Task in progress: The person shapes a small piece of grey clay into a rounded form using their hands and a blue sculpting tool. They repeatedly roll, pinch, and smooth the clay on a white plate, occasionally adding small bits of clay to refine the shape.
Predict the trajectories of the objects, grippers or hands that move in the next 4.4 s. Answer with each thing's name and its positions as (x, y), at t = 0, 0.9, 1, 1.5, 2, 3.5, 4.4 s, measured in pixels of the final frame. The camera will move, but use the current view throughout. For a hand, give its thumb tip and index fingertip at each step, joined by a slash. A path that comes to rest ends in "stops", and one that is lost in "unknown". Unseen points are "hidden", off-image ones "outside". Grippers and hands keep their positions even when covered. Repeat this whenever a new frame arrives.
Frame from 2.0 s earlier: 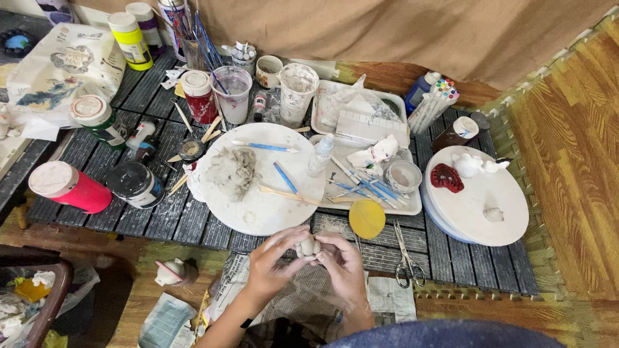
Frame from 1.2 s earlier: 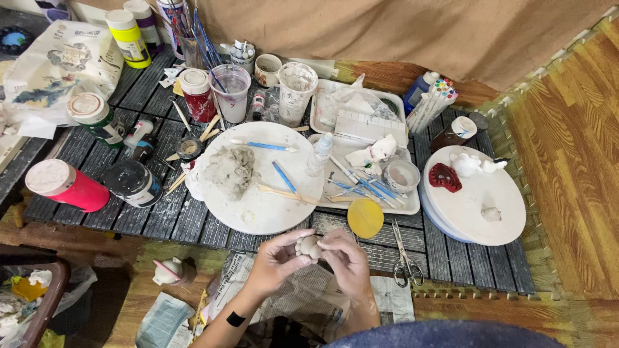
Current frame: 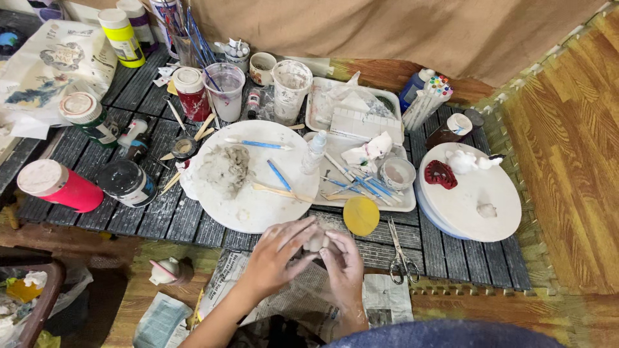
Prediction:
small grey clay figure: (315, 240) (319, 248) (319, 252) (320, 247) (244, 230) (275, 238) (269, 217)
blue sculpting tool: (280, 176) (280, 176) (280, 176) (280, 176) (280, 176) (335, 259) (332, 258)
left hand: (312, 257)/(313, 227) (316, 260)/(318, 237) (317, 260)/(325, 247) (307, 259)/(319, 248) (249, 236)/(247, 218) (281, 243)/(280, 221) (281, 222)/(272, 203)
right hand: (323, 251)/(327, 234) (329, 253)/(330, 236) (330, 253)/(332, 242) (330, 249)/(327, 241) (300, 196)/(305, 186) (310, 251)/(313, 245) (310, 245)/(315, 240)

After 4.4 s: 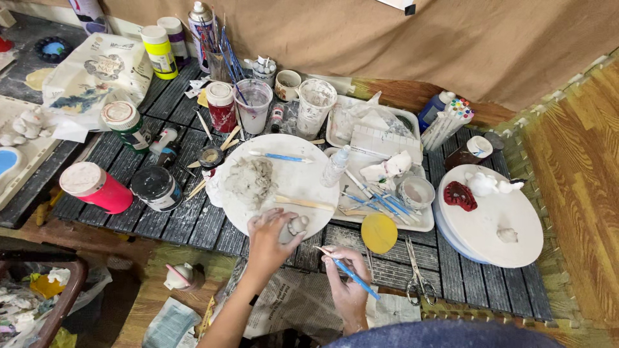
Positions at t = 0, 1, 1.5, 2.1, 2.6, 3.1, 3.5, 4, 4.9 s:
small grey clay figure: (294, 228) (296, 223) (296, 223) (296, 223) (296, 223) (302, 225) (306, 247) (314, 251) (314, 253)
blue sculpting tool: (350, 274) (333, 276) (351, 268) (354, 271) (358, 270) (352, 262) (368, 270) (359, 289) (356, 293)
left hand: (301, 234)/(294, 215) (298, 250)/(295, 243) (251, 197)/(245, 193) (259, 185)/(249, 162) (288, 230)/(280, 210) (304, 236)/(299, 216) (306, 260)/(309, 239) (317, 272)/(312, 243) (318, 274)/(311, 250)
right hand: (328, 260)/(334, 255) (314, 261)/(322, 259) (335, 253)/(342, 250) (336, 255)/(344, 252) (339, 255)/(344, 251) (334, 252)/(340, 247) (343, 264)/(345, 260) (336, 274)/(344, 274) (333, 278)/(341, 277)

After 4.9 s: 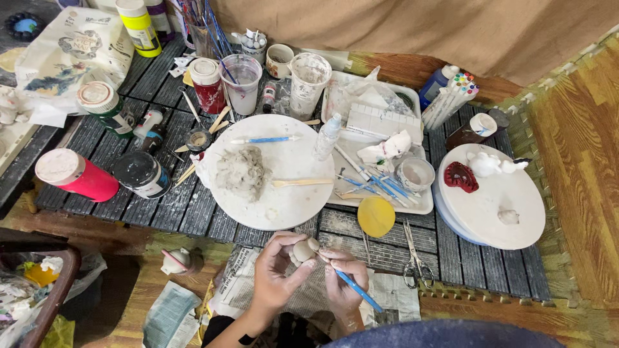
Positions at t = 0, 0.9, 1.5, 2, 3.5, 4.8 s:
left hand: (312, 264)/(304, 239) (311, 264)/(302, 237) (314, 265)/(302, 237) (314, 264)/(300, 236) (315, 260)/(300, 242) (300, 243)/(309, 235)

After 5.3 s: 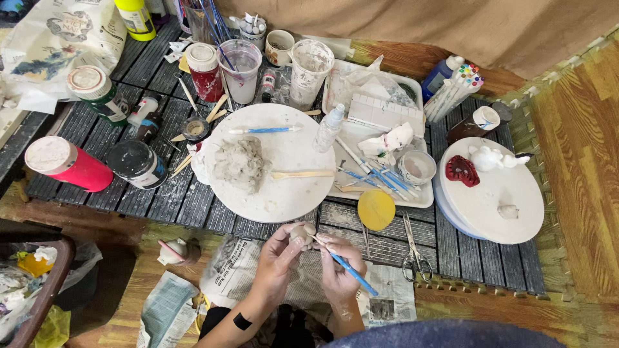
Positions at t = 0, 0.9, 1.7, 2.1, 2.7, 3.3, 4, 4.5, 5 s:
small grey clay figure: (302, 236) (303, 237) (311, 244) (309, 244) (308, 243) (307, 242) (307, 241) (308, 242) (312, 247)
blue sculpting tool: (348, 268) (350, 275) (355, 273) (358, 271) (358, 268) (359, 264) (359, 263) (362, 235) (350, 228)
left hand: (301, 239)/(308, 229) (302, 243)/(305, 228) (298, 234)/(318, 238) (296, 232)/(317, 238) (294, 231)/(317, 242) (294, 228)/(314, 244) (294, 229)/(315, 242) (296, 229)/(316, 244) (300, 232)/(321, 247)
right hand: (323, 248)/(330, 247) (326, 253)/(334, 252) (332, 253)/(340, 255) (333, 253)/(341, 252) (332, 253)/(341, 252) (332, 250)/(340, 248) (330, 249)/(339, 248) (343, 244)/(348, 234) (341, 240)/(338, 237)

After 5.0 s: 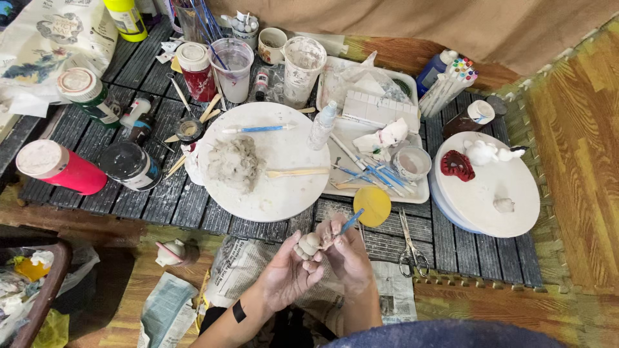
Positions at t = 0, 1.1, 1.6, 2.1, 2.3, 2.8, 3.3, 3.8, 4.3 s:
small grey clay figure: (309, 246) (304, 230) (309, 237) stops
blue sculpting tool: (346, 226) (340, 231) (338, 231) (336, 231) (335, 231) (340, 237) (352, 235) (336, 235) (325, 239)
left hand: (296, 231)/(317, 245) (295, 234)/(311, 220) (306, 251)/(311, 225) (309, 253)/(312, 227) (310, 252)/(315, 228) (309, 251)/(315, 229) (305, 250)/(309, 226) (307, 252)/(308, 224) (308, 254)/(301, 224)
right hand: (337, 238)/(334, 235) (342, 233)/(336, 234) (341, 233)/(334, 235) (335, 233)/(329, 235) (337, 235)/(331, 238) (343, 237)/(337, 238) (358, 237)/(347, 236) (313, 248)/(323, 217) (318, 245)/(315, 221)

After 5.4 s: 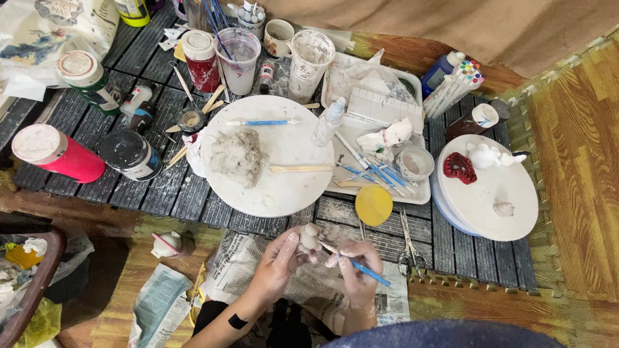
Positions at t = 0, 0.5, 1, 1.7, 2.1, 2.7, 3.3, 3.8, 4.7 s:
blue sculpting tool: (359, 266) (352, 264) (350, 263) (351, 263) (354, 263) (357, 261) (352, 259) (359, 248) (356, 248)
left hand: (295, 234)/(318, 231) (297, 237)/(315, 228) (293, 235)/(313, 227) (297, 238)/(316, 230) (289, 234)/(310, 228) (286, 233)/(309, 229) (288, 234)/(311, 241) (296, 239)/(313, 227) (307, 250)/(313, 230)
right hand: (342, 254)/(343, 252) (335, 252)/(340, 249) (331, 251)/(336, 249) (333, 250)/(338, 248) (338, 249)/(342, 248) (339, 250)/(340, 248) (333, 249)/(336, 249) (338, 239)/(339, 231) (324, 242)/(334, 233)

